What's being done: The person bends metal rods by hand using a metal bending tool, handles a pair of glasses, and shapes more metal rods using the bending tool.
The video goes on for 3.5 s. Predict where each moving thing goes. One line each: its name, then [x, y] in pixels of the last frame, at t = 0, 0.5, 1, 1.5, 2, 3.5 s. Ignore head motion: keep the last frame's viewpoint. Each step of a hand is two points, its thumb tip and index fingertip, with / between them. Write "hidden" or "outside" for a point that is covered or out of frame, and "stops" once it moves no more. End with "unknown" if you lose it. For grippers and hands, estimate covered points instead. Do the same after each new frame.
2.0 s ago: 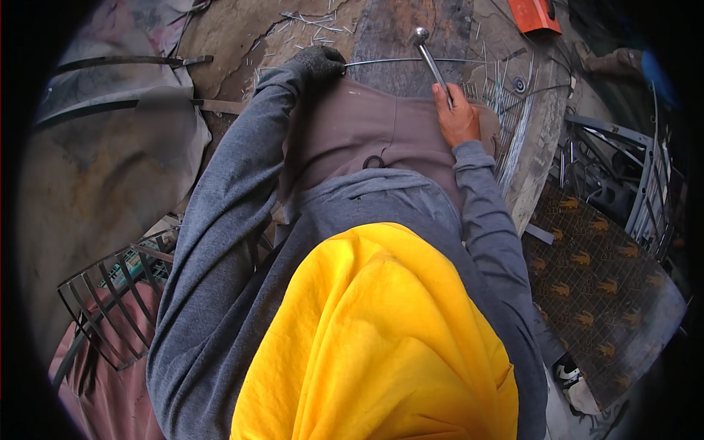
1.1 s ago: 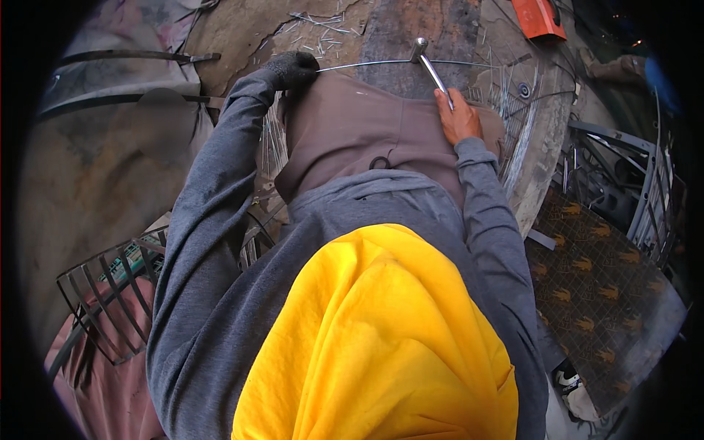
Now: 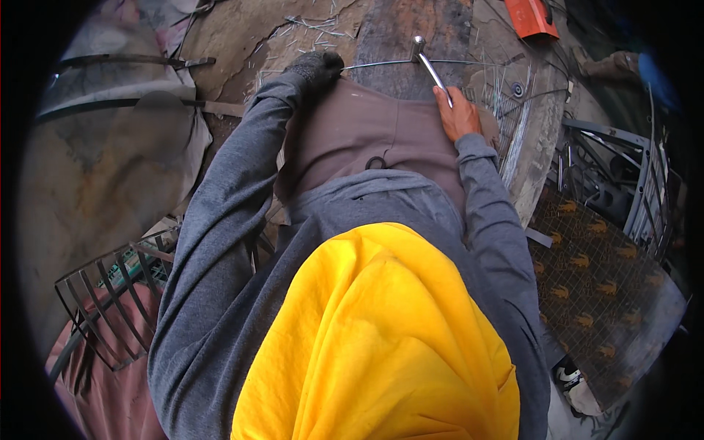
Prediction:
small steel hammer: [431, 70] [431, 72] [424, 71] [399, 74] [396, 75] [450, 64]
thin silver metal rod: [381, 63] [381, 63] [379, 62] [375, 64] [366, 62] [372, 64]
left hand: [336, 73]/[335, 66] [333, 72]/[332, 66] [338, 66]/[340, 63] [346, 68]/[347, 66] [339, 71]/[340, 66] [322, 73]/[323, 69]
right hand: [436, 90]/[444, 95] [435, 91]/[443, 97] [430, 91]/[439, 97] [409, 94]/[420, 98] [403, 94]/[414, 98] [451, 87]/[456, 89]

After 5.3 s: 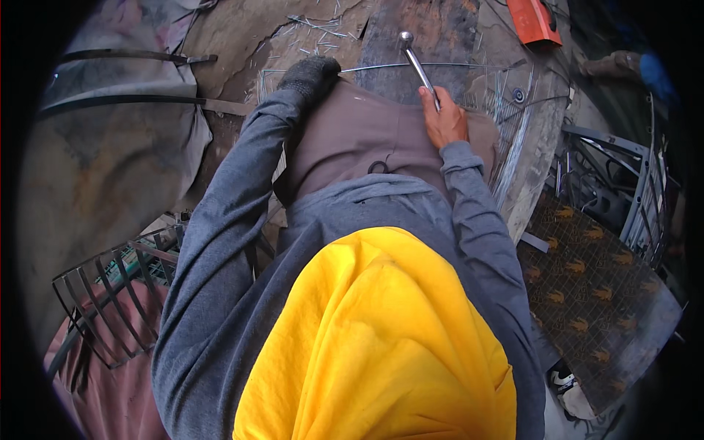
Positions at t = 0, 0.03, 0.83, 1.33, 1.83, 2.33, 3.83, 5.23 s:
small steel hammer: [421, 73] [420, 72] [445, 91] [444, 75] [427, 73] [423, 76] [418, 65] [444, 60]
left hand: [335, 75]/[335, 69] [335, 76]/[334, 69] [334, 83]/[332, 76] [337, 83]/[336, 76] [336, 83]/[338, 80] [336, 85]/[338, 81] stops
right hand: [421, 93]/[429, 97] [422, 92]/[429, 96] [449, 111]/[455, 117] [445, 97]/[449, 101] [430, 91]/[435, 95] [427, 95]/[433, 101] [421, 87]/[429, 87] [443, 80]/[448, 85]

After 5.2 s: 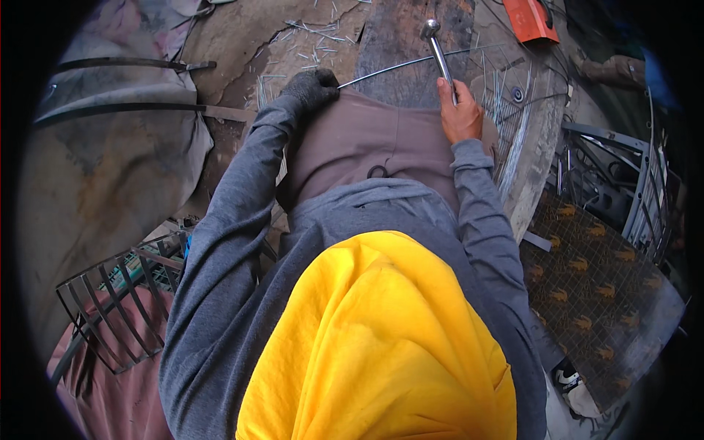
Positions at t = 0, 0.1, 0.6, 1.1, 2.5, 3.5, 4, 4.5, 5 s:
small steel hammer: [441, 62] [436, 68] [443, 75] [452, 90] [453, 93] [453, 91] [452, 90] [457, 94] [449, 88]
thin silver metal rod: [383, 70] [383, 70] [382, 72] [442, 63] [454, 37] [365, 58] [365, 52] [373, 63] [363, 60]
left hand: [334, 94]/[335, 88] [334, 94]/[335, 88] [335, 95]/[335, 90] [430, 129]/[439, 136] [418, 55]/[455, 61] [282, 81]/[285, 80] [275, 62]/[280, 63] [294, 79]/[292, 68] [281, 70]/[286, 67]
right hand: [441, 82]/[446, 87] [438, 84]/[443, 90] [445, 96]/[449, 104] [451, 109]/[454, 117] stops

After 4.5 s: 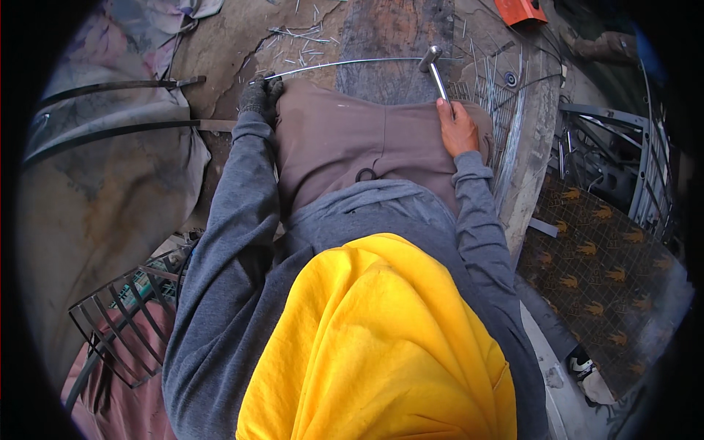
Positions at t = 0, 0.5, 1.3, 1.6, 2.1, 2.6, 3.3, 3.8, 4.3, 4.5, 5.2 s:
small steel hammer: [439, 82] [430, 78] [409, 59] [410, 63] [429, 72] [431, 84] [431, 84] [452, 82] [445, 67] [431, 62] [412, 73]
thin silver metal rod: [352, 62] [342, 60] [340, 59] [352, 61] [360, 62] [325, 18] [384, 39] [329, 67] stops
left hand: [275, 88]/[271, 77] [261, 80]/[266, 77] [259, 87]/[261, 82] [271, 85]/[274, 80] [282, 84]/[280, 81] [217, 43]/[222, 39] [354, 60]/[347, 34] [224, 90]/[227, 87] [232, 98]/[235, 93] stops
right hand: [440, 100]/[444, 110] [437, 99]/[442, 108] [416, 83]/[421, 89] [414, 83]/[422, 90] [430, 91]/[438, 96] [432, 101]/[439, 109] [432, 101]/[438, 110] [454, 104]/[455, 109] [446, 95]/[450, 97] [436, 87]/[440, 86] [416, 94]/[423, 101]

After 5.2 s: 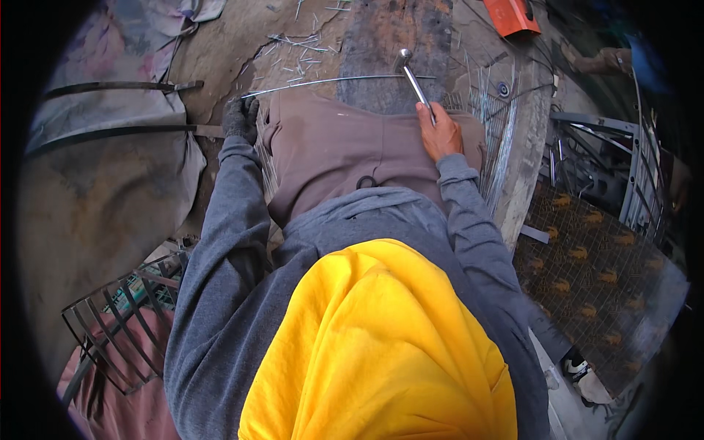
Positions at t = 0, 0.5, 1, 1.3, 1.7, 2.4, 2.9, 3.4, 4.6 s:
small steel hammer: [416, 86] [411, 87] [458, 79] [443, 82] [432, 86] [405, 86] [433, 99] [427, 80] [431, 99]
thin silver metal rod: [336, 79] [341, 79] [336, 78] [343, 79] [337, 79] [333, 80] [312, 20] [431, 65] [340, 19]
left hand: [238, 97]/[240, 94] [241, 97]/[243, 95] [233, 99]/[235, 97] [241, 100]/[242, 100] [245, 104]/[244, 100] [236, 100]/[240, 98] [211, 41]/[222, 33] [438, 143]/[446, 114] [240, 30]/[241, 24]
right hand: [419, 106]/[425, 113] [416, 103]/[423, 110] [455, 104]/[458, 108] [442, 99]/[446, 103] [434, 101]/[441, 107] [412, 108]/[419, 112] [434, 117]/[440, 126] stops

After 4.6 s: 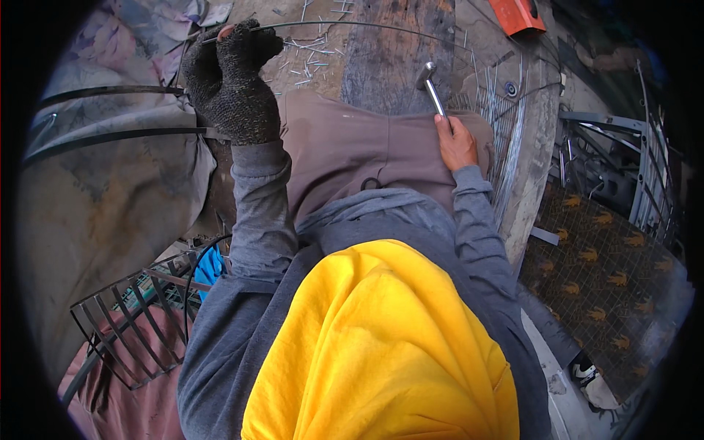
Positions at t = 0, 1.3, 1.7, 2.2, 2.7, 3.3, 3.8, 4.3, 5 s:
small steel hammer: [436, 99] [438, 87] [427, 91] [449, 95] [430, 90] [439, 103] [437, 101] [444, 96] [431, 79]
thin silver metal rod: [336, 22] [353, 79] [352, 80] [356, 80] [357, 81] [359, 68] [365, 75] stops
left hand: [240, 37]/[241, 31] [256, 95]/[258, 95] [260, 94]/[260, 93] [255, 95]/[259, 96] [256, 98]/[258, 99] [261, 90]/[264, 90] [282, 85]/[286, 86] [284, 85]/[288, 86] [286, 85]/[292, 85]
right hand: [440, 117]/[445, 126] [442, 107]/[446, 111] [435, 107]/[442, 112] [453, 112]/[459, 113] [433, 109]/[439, 112] [442, 123]/[447, 127] [443, 121]/[447, 125] [448, 116]/[451, 121] [433, 105]/[439, 104]

